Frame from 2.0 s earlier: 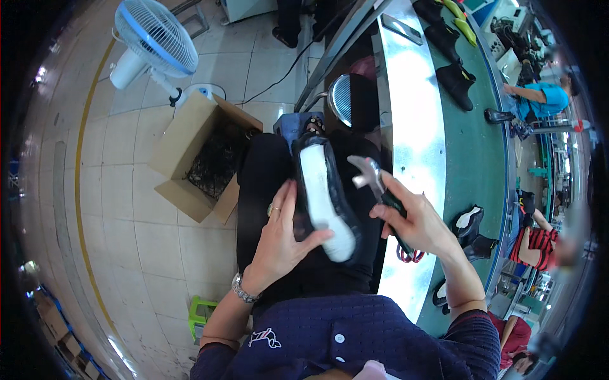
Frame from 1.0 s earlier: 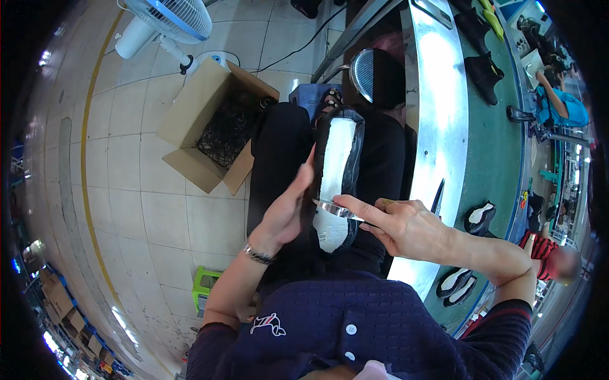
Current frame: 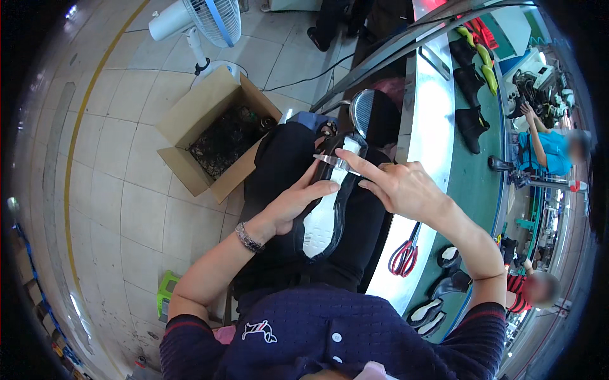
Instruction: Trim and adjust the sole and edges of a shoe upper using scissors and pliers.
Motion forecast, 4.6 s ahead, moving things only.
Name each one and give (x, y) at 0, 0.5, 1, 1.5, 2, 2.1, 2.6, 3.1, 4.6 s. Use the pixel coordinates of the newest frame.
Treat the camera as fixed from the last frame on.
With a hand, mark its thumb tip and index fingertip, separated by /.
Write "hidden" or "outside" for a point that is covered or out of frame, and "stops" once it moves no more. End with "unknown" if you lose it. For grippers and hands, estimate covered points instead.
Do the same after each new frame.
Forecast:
black ankle boot with white insole: (328, 197) (331, 197) (326, 197) (327, 196) (329, 193) (332, 192) (325, 193) (322, 190) (304, 206)
green-handled lasting pliers: (354, 169) (350, 188) (358, 215) (345, 239) (327, 219) (328, 231) (334, 210) (324, 244) (386, 247)
left hand: (336, 184)/(328, 160) (337, 209)/(324, 160) (305, 190)/(316, 172) (321, 209)/(318, 176) (327, 226)/(312, 177) (328, 228)/(314, 175) (308, 222)/(312, 190) (323, 247)/(305, 183) (329, 256)/(329, 172)
right hand: (367, 186)/(346, 147) (357, 206)/(342, 166) (376, 231)/(349, 197) (372, 237)/(335, 229) (351, 229)/(322, 198) (349, 233)/(323, 205) (347, 227)/(329, 186) (350, 246)/(308, 231) (375, 252)/(365, 252)

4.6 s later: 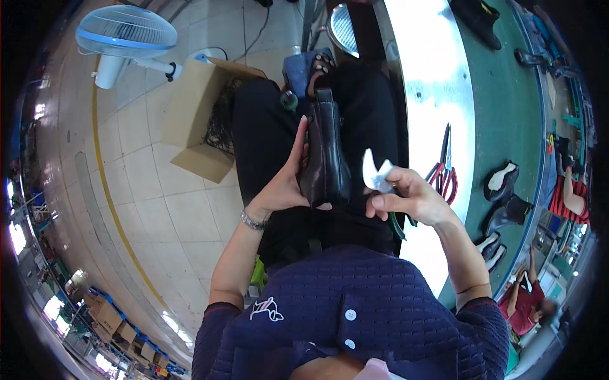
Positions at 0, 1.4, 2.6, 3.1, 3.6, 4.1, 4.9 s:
black ankle boot with white insole: (325, 152) (308, 168) (504, 153) stops
black ankle boot with white insole: (478, 21) (478, 21) (478, 21) (493, 41) (389, 136) (264, 161) (312, 145)
green-handled lasting pliers: (385, 188) (438, 130) (437, 142) (437, 142) (437, 142) (437, 142) (345, 125)
thin black strip: hidden hidden hidden hidden hidden (220, 187) (294, 108)
left hand: (329, 210)/(299, 117) (335, 157)/(306, 104) (333, 112)/(340, 104) (319, 130)/(327, 118) (367, 195)/(360, 101) (243, 180)/(249, 154) (308, 114)/(277, 87)
right hand: (376, 197)/(368, 197) (443, 145)/(445, 127) (473, 36)/(490, 34) (514, 38)/(509, 44) (447, 69)/(429, 74) (434, 153)/(445, 137) (355, 152)/(344, 105)

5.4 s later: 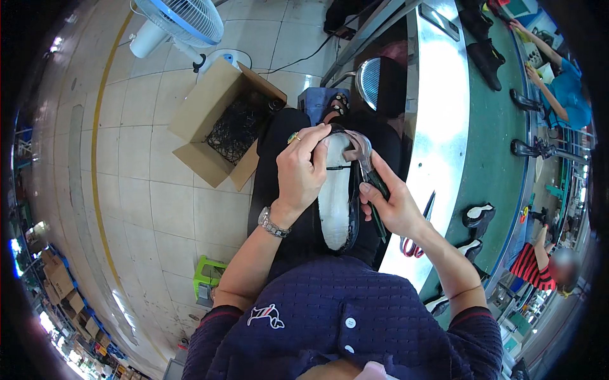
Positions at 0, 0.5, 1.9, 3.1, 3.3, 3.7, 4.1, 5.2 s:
black ankle boot with white insole: (338, 190) (335, 190) (327, 189) (325, 187) (331, 188) (333, 186) (333, 186) (362, 125)
green-handled lasting pliers: (367, 173) (370, 171) (402, 154) (426, 162) stops
red-handled scissors: (418, 234) (418, 234) (418, 234) (376, 239) (374, 231) (358, 229) (408, 223) (430, 226)
thin black strip: (337, 168) (335, 171) (331, 167) (327, 167) (333, 168) (328, 175) (177, 128) hidden
left hand: (324, 141)/(328, 128) (318, 151)/(331, 135) (317, 147)/(336, 124) (332, 175)/(330, 159) (328, 172)/(326, 169) (320, 176)/(322, 170) (187, 131)/(179, 123) (387, 103)/(369, 97)
right hand: (362, 189)/(364, 151) (367, 191)/(371, 151) (395, 168)/(413, 136) (398, 268)/(366, 253) (390, 242)/(359, 255) (356, 236)/(349, 254) (398, 228)/(399, 222) (427, 169)/(429, 145)

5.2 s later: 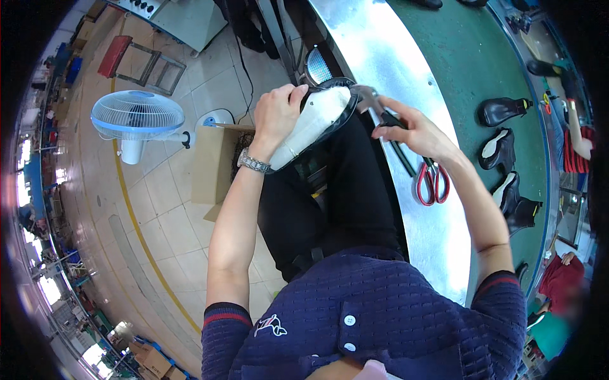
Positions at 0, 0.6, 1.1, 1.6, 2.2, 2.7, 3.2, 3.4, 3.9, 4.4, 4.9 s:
black ankle boot with white insole: (312, 123) (325, 138) (318, 137) (317, 136) (317, 132) (321, 131) (318, 131) (320, 129) (318, 129) (316, 143) (292, 187)
green-handled lasting pliers: (385, 118) (363, 140) (353, 105) (358, 103) (342, 111) (339, 123) (324, 123) (321, 129) (315, 129) (324, 114) (326, 194)
left hand: (309, 94)/(297, 98) (335, 159)/(320, 120) (334, 149)/(318, 119) (332, 147)/(317, 116) (334, 146)/(318, 118) (331, 148)/(310, 117) (312, 153)/(301, 131) (315, 152)/(305, 132) (301, 168)/(261, 130) (298, 173)/(253, 124) (264, 207)/(260, 201)
right hand: (381, 126)/(377, 101) (366, 151)/(353, 120) (354, 119)/(344, 82) (356, 110)/(347, 80) (348, 126)/(329, 92) (349, 136)/(329, 105) (335, 137)/(309, 97) (334, 140)/(310, 101) (319, 149)/(300, 110) (330, 132)/(315, 100) (327, 214)/(304, 182)

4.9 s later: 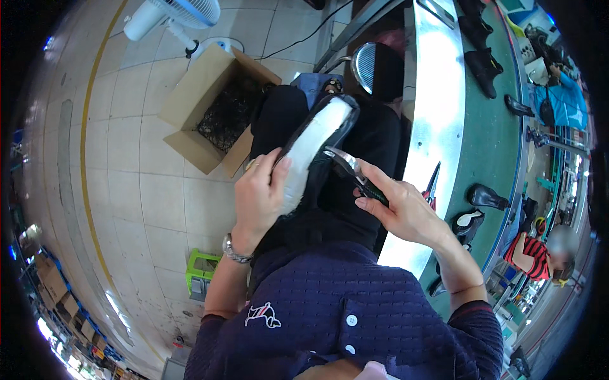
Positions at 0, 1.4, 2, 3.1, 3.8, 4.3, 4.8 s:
black ankle boot with white insole: (314, 154) (322, 167) (323, 166) (331, 163) (325, 163) (331, 161) (323, 158)
green-handled lasting pliers: (362, 180) (342, 125) (334, 158) (342, 211) (318, 196) (304, 220) (304, 227)
left hand: (290, 162)/(282, 152) (326, 158)/(316, 124) (327, 180)/(312, 125) (316, 182)/(309, 146) (302, 204)/(308, 170) (325, 219)/(299, 160) (326, 229)/(298, 169)
right hand: (363, 201)/(356, 159) (361, 147)/(333, 106) (350, 174)/(324, 136) (368, 211)/(323, 204) (343, 197)/(303, 170) (335, 219)/(290, 200) (342, 218)/(297, 197)

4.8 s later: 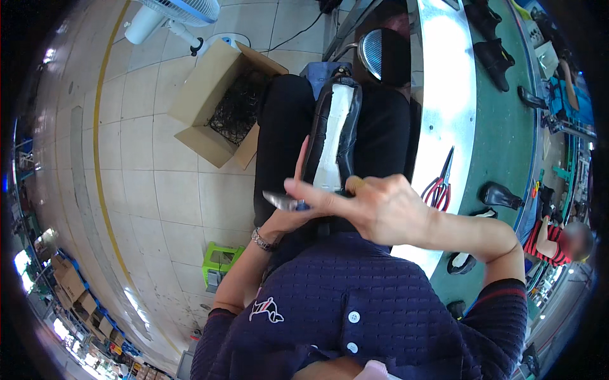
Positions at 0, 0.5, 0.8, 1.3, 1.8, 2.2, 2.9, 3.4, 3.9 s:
black ankle boot with white insole: (333, 141) (324, 155) (337, 137) (351, 172) (345, 185) (346, 173) (373, 137) (492, 161) (492, 174)
green-handled lasting pliers: (309, 204) (348, 106) (441, 130) (396, 217) (391, 224) (388, 217) (444, 160) stops
left hand: (337, 211)/(309, 152) (339, 143)/(329, 118) (349, 180)/(329, 106) (350, 221)/(348, 133) (349, 227)/(348, 153) (354, 215)/(341, 140) (371, 182)/(373, 143) (402, 173)/(394, 116) (364, 167)/(366, 142)
right hand: (350, 198)/(303, 175) (358, 122)/(332, 79) (426, 146)/(422, 123) (389, 209)/(380, 230) (375, 224)/(398, 243) (372, 214)/(389, 236) (393, 211)/(416, 157) (494, 171)/(502, 179) (482, 64)/(496, 68)

